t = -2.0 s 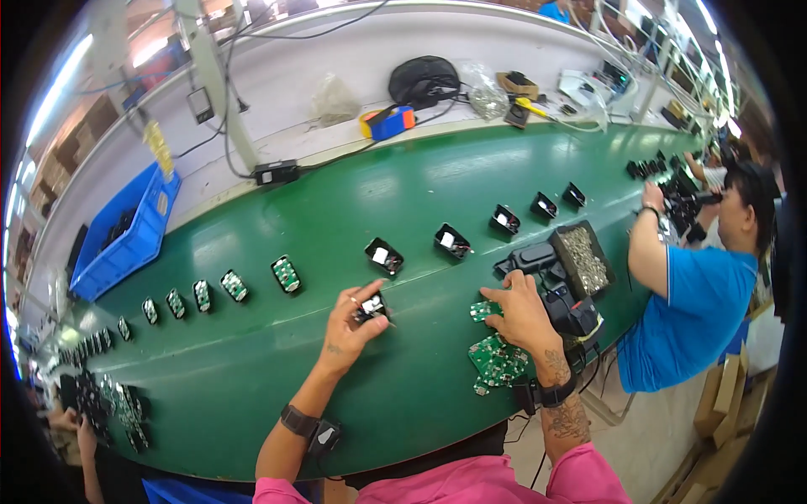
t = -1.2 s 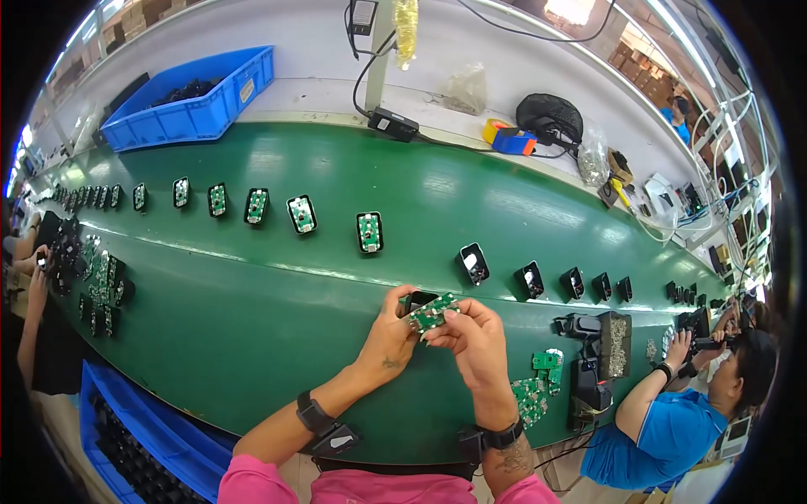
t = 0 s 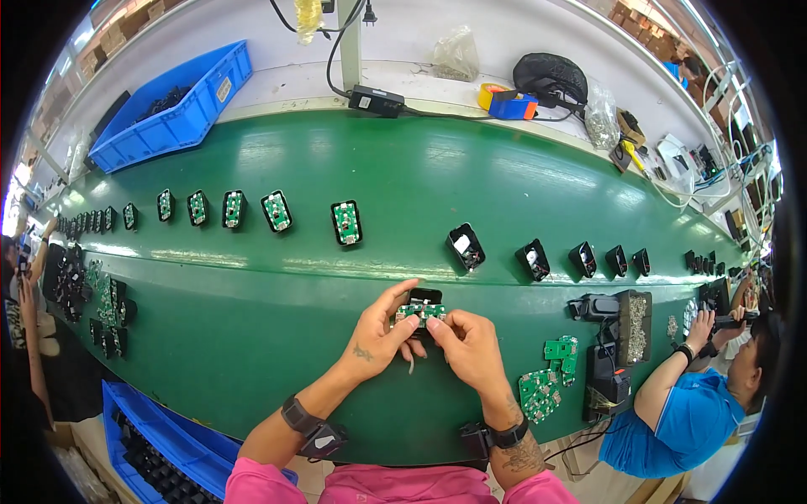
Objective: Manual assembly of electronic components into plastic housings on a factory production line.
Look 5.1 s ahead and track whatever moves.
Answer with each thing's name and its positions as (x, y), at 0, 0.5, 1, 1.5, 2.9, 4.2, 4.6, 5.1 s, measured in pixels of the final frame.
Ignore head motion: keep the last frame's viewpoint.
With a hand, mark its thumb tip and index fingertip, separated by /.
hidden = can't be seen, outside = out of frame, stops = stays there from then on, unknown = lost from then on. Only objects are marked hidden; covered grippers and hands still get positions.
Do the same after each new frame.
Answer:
green circuit board: (421, 312) (421, 321) (428, 322) (432, 321) (420, 332) (432, 314) (417, 306) (433, 315)
left hand: (418, 321)/(414, 280) (425, 326)/(427, 283) (423, 329)/(427, 283) (425, 328)/(432, 291) (404, 326)/(415, 293) (426, 314)/(423, 293) (412, 309)/(412, 288) (428, 313)/(431, 290)
right hand: (435, 319)/(441, 337) (435, 325)/(426, 324) (441, 331)/(443, 333) (441, 329)/(444, 329) (430, 314)/(432, 330) (445, 319)/(452, 297) (430, 319)/(438, 285) (446, 319)/(449, 287)

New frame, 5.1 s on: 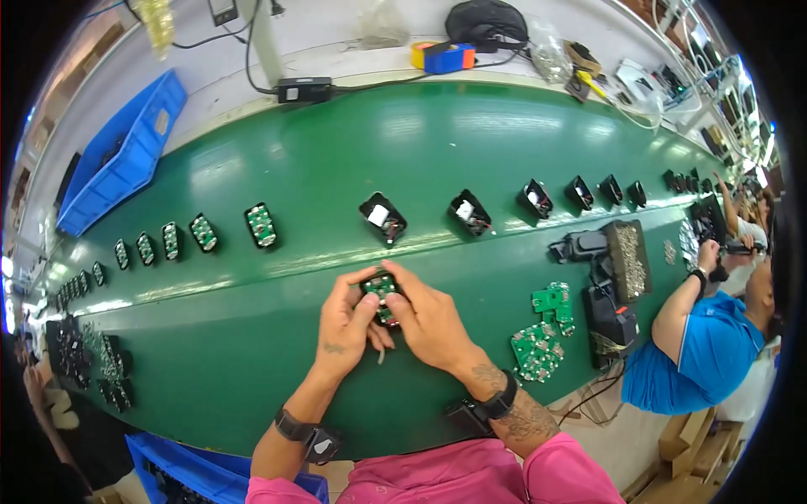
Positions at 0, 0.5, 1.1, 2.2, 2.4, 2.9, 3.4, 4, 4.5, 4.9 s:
black plastic housing: (382, 299) (382, 297) (384, 298) (377, 298) (366, 297) (372, 292) (302, 211) (300, 205) stops
green circuit board: (382, 297) (382, 296) hidden hidden (364, 296) (367, 288) (303, 209) stops
black plastic housing: (383, 218) (383, 218) (383, 218) (383, 218) (383, 218) (383, 218) (383, 218) (404, 243) (410, 292) (420, 306)
left hand: (374, 296)/(375, 270) (376, 297)/(372, 272) (378, 313)/(371, 291) (370, 307)/(365, 285) (350, 288)/(359, 286) (370, 301)/(370, 264) (316, 230)/(291, 188) (381, 260)/(376, 211) (395, 303)/(397, 290) (416, 305)/(414, 312)
right hand: (395, 299)/(391, 263) (392, 296)/(385, 264) (391, 309)/(389, 264) (384, 315)/(391, 260) (366, 333)/(378, 267) (372, 327)/(381, 273) (374, 324)/(376, 293) (390, 281)/(402, 277) (410, 294)/(416, 299) (552, 305)/(547, 276)

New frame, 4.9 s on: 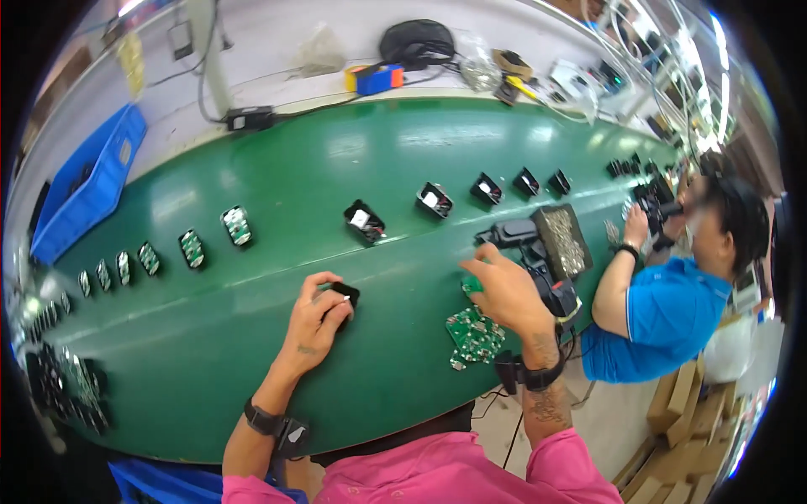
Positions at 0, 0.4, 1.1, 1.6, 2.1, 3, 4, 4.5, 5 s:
black plastic housing: (342, 302) (335, 301) (323, 300) (322, 297) (317, 289) (332, 277) (328, 274) (329, 275) (336, 275)
green circuit board: (473, 285) (428, 282) (339, 274) (339, 289) (357, 286) (338, 294) (342, 286) (344, 287) (348, 293)
left hand: (346, 306)/(346, 313) (377, 299)/(380, 292) (344, 290)/(347, 282) (341, 297)/(342, 286) (364, 304)/(336, 253) (347, 303)/(338, 260) (343, 295)/(330, 256) (346, 295)/(335, 256) (350, 300)/(350, 260)
right hand: (481, 293)/(471, 266) (501, 251)/(497, 241) (363, 277)/(360, 257) (360, 298)/(354, 280) (379, 290)/(377, 269) (349, 303)/(344, 291) (357, 293)/(360, 292) (362, 296)/(362, 293) (366, 300)/(366, 296)

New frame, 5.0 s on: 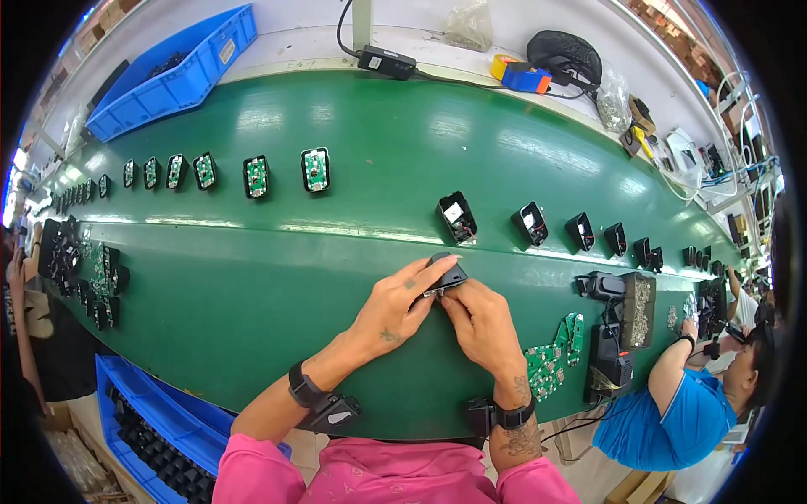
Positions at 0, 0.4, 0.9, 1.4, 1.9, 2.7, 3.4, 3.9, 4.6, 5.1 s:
black plastic housing: (444, 273) (440, 274) (420, 259) (420, 276) (430, 286) (428, 287) (413, 270) (414, 276) (348, 169) (348, 169)
green circuit board: (438, 290) (440, 289) (425, 273) (415, 288) (421, 296) (428, 284) (411, 268) (409, 275) (348, 167) (348, 167)
black plastic housing: (456, 218) (456, 218) (456, 218) (456, 218) (456, 218) (456, 218) (456, 218) (456, 218) (456, 218) (453, 253)
left hand: (432, 295)/(453, 255) (431, 297)/(448, 258) (423, 286)/(421, 247) (424, 300)/(427, 262) (414, 294)/(431, 264) (425, 284)/(430, 261) (402, 262)/(409, 257) (420, 283)/(412, 249) (391, 238)/(388, 162) (432, 261)/(434, 219)
right hand: (449, 301)/(450, 296) (448, 298)/(448, 294) (449, 282)/(454, 280) (430, 296)/(433, 295) (432, 304)/(436, 310) (441, 288)/(448, 264) (418, 308)/(438, 259) (414, 301)/(435, 260) (410, 294)/(421, 268) (530, 333)/(540, 319)

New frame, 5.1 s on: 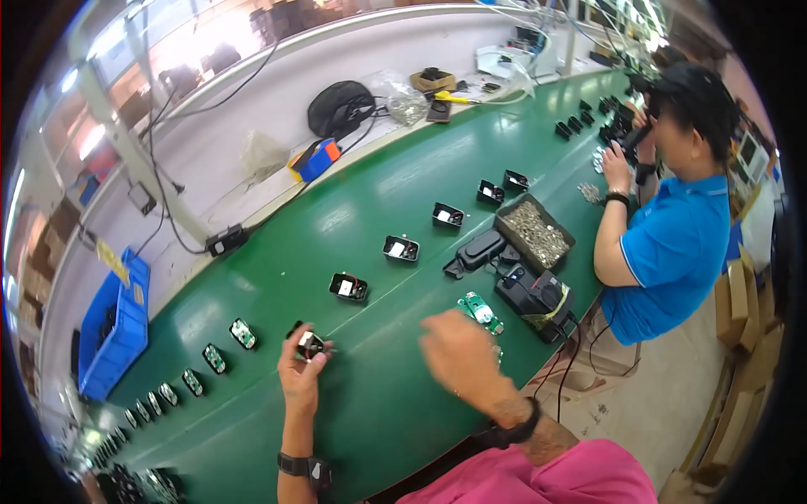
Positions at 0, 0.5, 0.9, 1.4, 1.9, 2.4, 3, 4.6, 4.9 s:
black plastic housing: (309, 344) (335, 348) (339, 357) (347, 353) (349, 349) (350, 345) (348, 332) (346, 335) (342, 336)
green circuit board: hidden hidden (467, 297) (362, 355) (360, 355) (354, 353) (350, 341) stops
left hand: (324, 353)/(305, 325) (343, 355)/(351, 338) (350, 359)/(362, 364) (361, 364)/(368, 360) (369, 367)/(343, 332) (359, 359)/(349, 330) (359, 343)/(340, 314) (352, 357)/(335, 326) (353, 354)/(332, 325)
right hand: (431, 344)/(430, 328) (502, 312)/(504, 304) (481, 302)/(480, 308) (380, 347)/(384, 356) (376, 345)/(383, 352) (371, 347)/(370, 340) (358, 333)/(355, 335) (357, 347)/(360, 348) (361, 347)/(365, 346)

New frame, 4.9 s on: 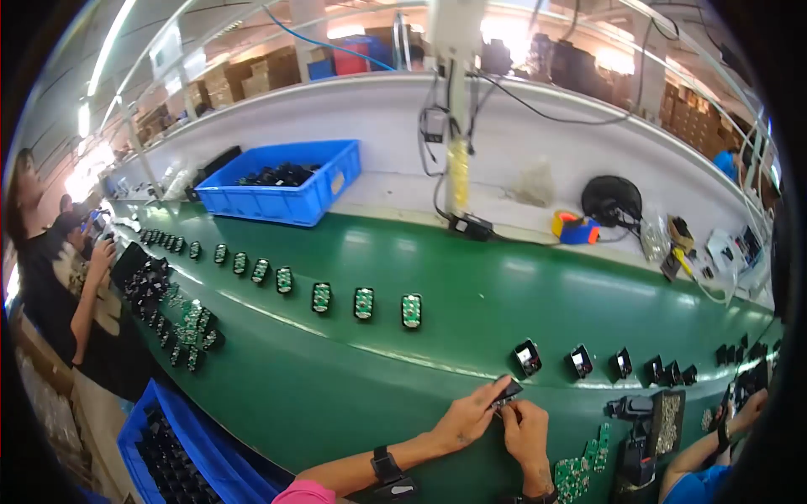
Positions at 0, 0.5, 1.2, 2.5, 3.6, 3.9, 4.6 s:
green circuit board: (502, 403) (513, 400) (519, 409) (508, 401) (509, 399) (506, 397) (500, 393)
left hand: (495, 409)/(504, 376) (513, 408)/(523, 370) (512, 408)/(524, 380) (504, 399)/(508, 379) (504, 400)/(509, 380) (504, 400)/(512, 378) (491, 387)/(498, 389)
right hand: (506, 409)/(507, 411) (530, 393)/(535, 394) (526, 396)/(523, 408) (516, 403)/(521, 418) (516, 402)/(522, 380) (515, 403)/(523, 378) (490, 420)/(517, 377)

